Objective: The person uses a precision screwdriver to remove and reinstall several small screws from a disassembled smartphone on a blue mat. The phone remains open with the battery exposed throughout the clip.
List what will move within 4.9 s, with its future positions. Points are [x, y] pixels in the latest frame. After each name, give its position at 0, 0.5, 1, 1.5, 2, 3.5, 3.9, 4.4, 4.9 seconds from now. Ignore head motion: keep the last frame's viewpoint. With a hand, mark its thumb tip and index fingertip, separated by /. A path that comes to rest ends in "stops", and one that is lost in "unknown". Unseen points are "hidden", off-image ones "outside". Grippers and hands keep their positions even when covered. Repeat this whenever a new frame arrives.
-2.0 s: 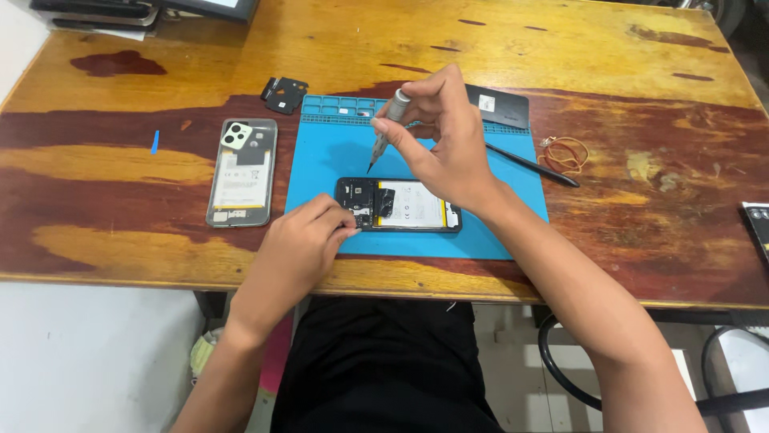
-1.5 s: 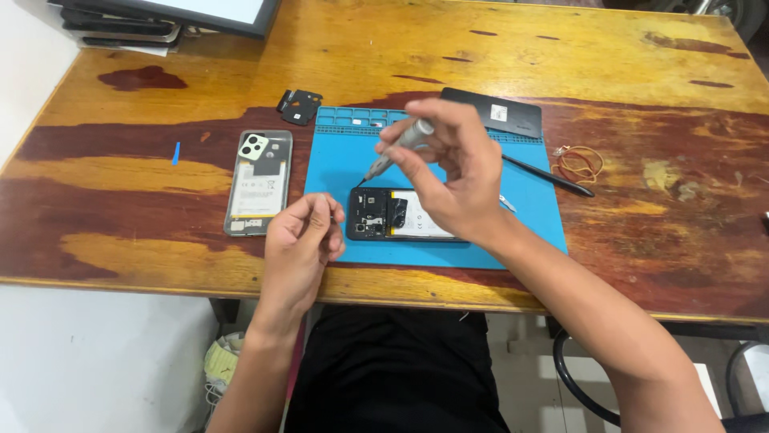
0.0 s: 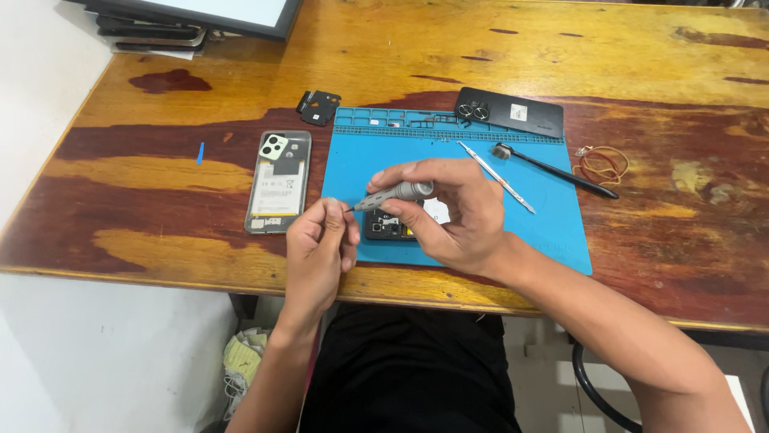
left hand: [335, 201]/[352, 221] [339, 204]/[357, 223] [342, 203]/[357, 220] [359, 210]/[371, 223] [366, 240]/[368, 228] [362, 230]/[350, 224] [363, 230]/[352, 225] [388, 242]/[366, 224] [383, 239]/[364, 223]
right hand: [391, 205]/[412, 170] [390, 204]/[410, 171] [390, 202]/[408, 170] [391, 197]/[401, 164] [376, 197]/[376, 165] [383, 200]/[393, 167] [381, 204]/[387, 170] [374, 203]/[374, 173] [371, 207]/[369, 177]

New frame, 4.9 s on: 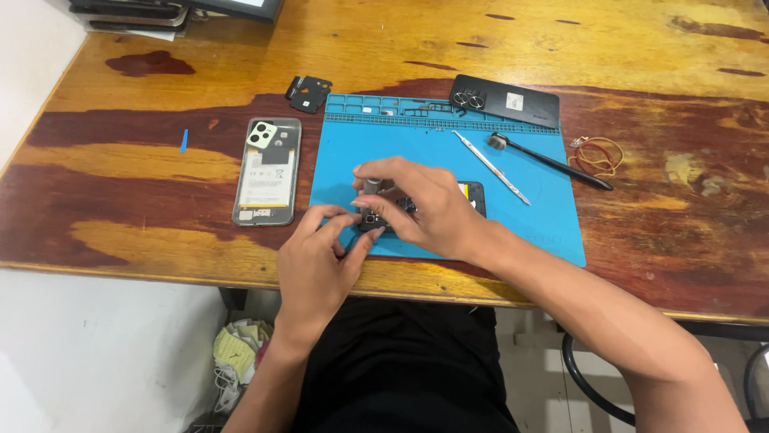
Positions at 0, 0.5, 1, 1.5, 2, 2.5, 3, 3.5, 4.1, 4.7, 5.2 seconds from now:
gray precision screwdriver: [371, 192] [367, 193] [369, 195] [397, 143] [479, 83] [481, 74] [481, 71] [458, 68] [450, 73] [450, 73] [445, 84]
left hand: [376, 234]/[358, 218] [380, 233]/[352, 210] [379, 236]/[353, 214] [379, 235]/[360, 225] [388, 203]/[378, 189] [424, 134]/[421, 120] [429, 122]/[422, 120] [412, 75]/[414, 98] stops
right hand: [365, 202]/[362, 171] [370, 187]/[353, 164] [366, 199]/[363, 186] [401, 128]/[407, 101] [486, 45]/[494, 26] [475, 50]/[484, 33] [477, 42]/[488, 21] [469, 58]/[498, 42] [460, 60]/[486, 45] [457, 63]/[483, 47] [443, 78]/[469, 55]

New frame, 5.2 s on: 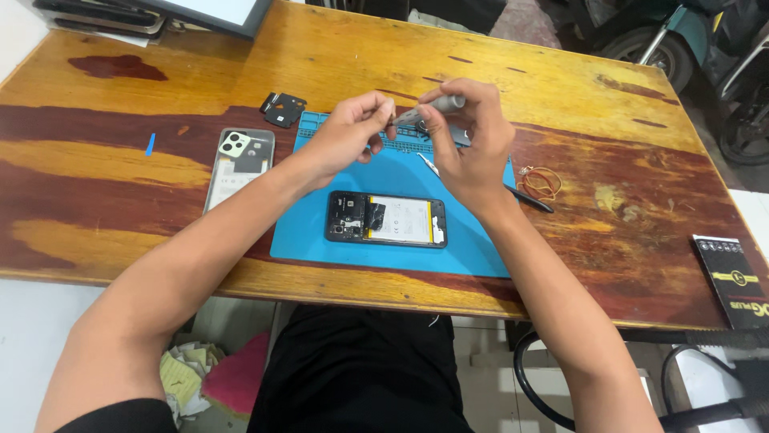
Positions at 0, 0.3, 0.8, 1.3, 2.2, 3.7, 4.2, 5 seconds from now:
gray precision screwdriver: [425, 111] [430, 106] [431, 104] [429, 107] [389, 159] [377, 204] [377, 197] [333, 223]
left hand: [391, 105]/[394, 124] [381, 94]/[384, 115] [385, 96]/[387, 119] [384, 98]/[387, 120] [363, 226]/[361, 217] [327, 191]/[332, 171] [381, 128]/[373, 120] [381, 155]/[374, 146]
right hand: [424, 106]/[448, 87] [434, 102]/[460, 88] [433, 102]/[459, 90] [428, 105]/[455, 91] [384, 150]/[394, 123] [372, 216]/[351, 193] [370, 211]/[355, 188] [324, 244]/[320, 211]

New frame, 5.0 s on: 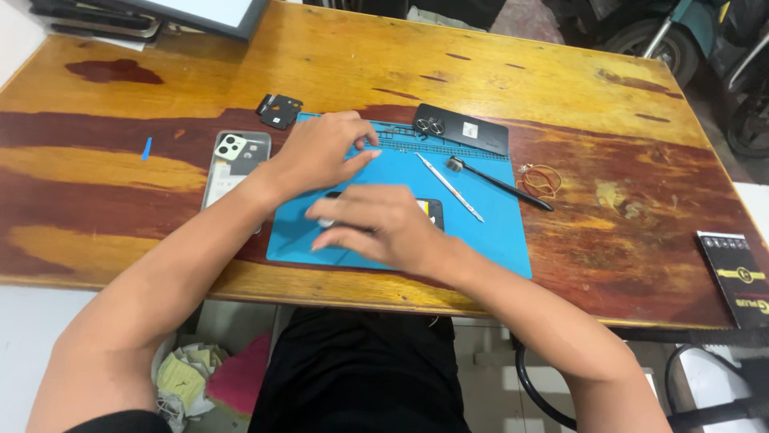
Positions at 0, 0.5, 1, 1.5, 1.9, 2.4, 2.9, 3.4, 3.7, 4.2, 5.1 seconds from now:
gray precision screwdriver: [327, 225] [439, 119] [489, 98] [485, 101] [457, 110] [428, 133] [415, 116] [418, 114] [417, 114] [424, 110] [453, 168]
left hand: [376, 156]/[370, 146] [386, 157]/[390, 149] [390, 164]/[391, 155] [405, 150]/[391, 146] [387, 130]/[374, 134] [378, 105]/[376, 119] [379, 101]/[377, 125] [378, 107]/[374, 128] [378, 107]/[374, 128] [382, 120]/[381, 135] [421, 237]/[432, 204]
right hand: [318, 246]/[313, 214] [451, 79]/[445, 65] [496, 48]/[495, 51] [488, 55]/[489, 58] [457, 82]/[465, 80] [415, 138]/[430, 124] [407, 111]/[422, 105] [409, 110]/[426, 106] [409, 110]/[426, 106] [406, 111]/[442, 79] [442, 169]/[461, 136]

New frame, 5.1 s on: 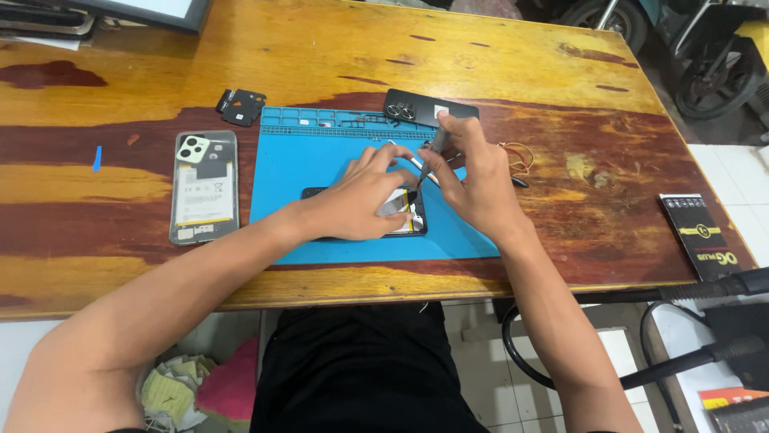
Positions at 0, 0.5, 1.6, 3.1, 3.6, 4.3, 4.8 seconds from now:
gray precision screwdriver: [434, 150] [425, 159] [429, 165] [428, 161] [425, 169] [428, 167] [443, 150]
left hand: [406, 223]/[414, 189] [406, 222]/[410, 192] [362, 146]/[373, 135] [379, 127]/[379, 149] [385, 134]/[383, 158] [391, 142]/[387, 166] [393, 147]/[389, 171]
right hand: [423, 152]/[440, 117] [420, 159]/[430, 128] [430, 152]/[441, 139] [420, 166]/[433, 131] [426, 160]/[437, 148] [421, 164]/[444, 144] [447, 149]/[482, 138]

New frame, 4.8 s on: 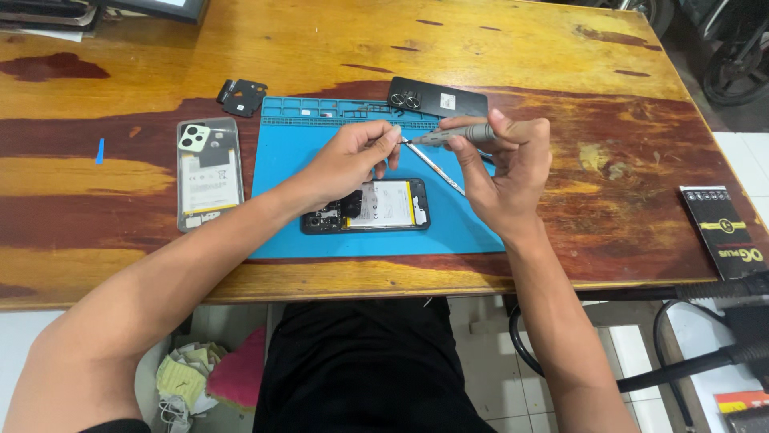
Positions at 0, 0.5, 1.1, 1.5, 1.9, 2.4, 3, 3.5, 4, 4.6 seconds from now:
gray precision screwdriver: [451, 136] [451, 136] [476, 178] [462, 191] [446, 198] stops
tiny screw: [401, 142] [401, 144] [426, 209] [426, 222] hidden hidden hidden hidden hidden hidden
left hand: [398, 134]/[394, 160] [399, 137]/[398, 159] [417, 229]/[423, 217] [410, 236]/[425, 224] [401, 229]/[426, 219] [343, 125]/[352, 114] [351, 134]/[357, 129] [360, 131]/[357, 130] [360, 107]/[352, 105] [321, 65]/[309, 76]
right hand: [455, 136]/[492, 123] [454, 136]/[489, 121] [476, 172]/[508, 149] [461, 185]/[485, 159] [443, 200]/[453, 169] [454, 193]/[463, 164] [444, 209]/[453, 172] [442, 207]/[446, 167] [444, 209]/[457, 169] [439, 207]/[454, 166]

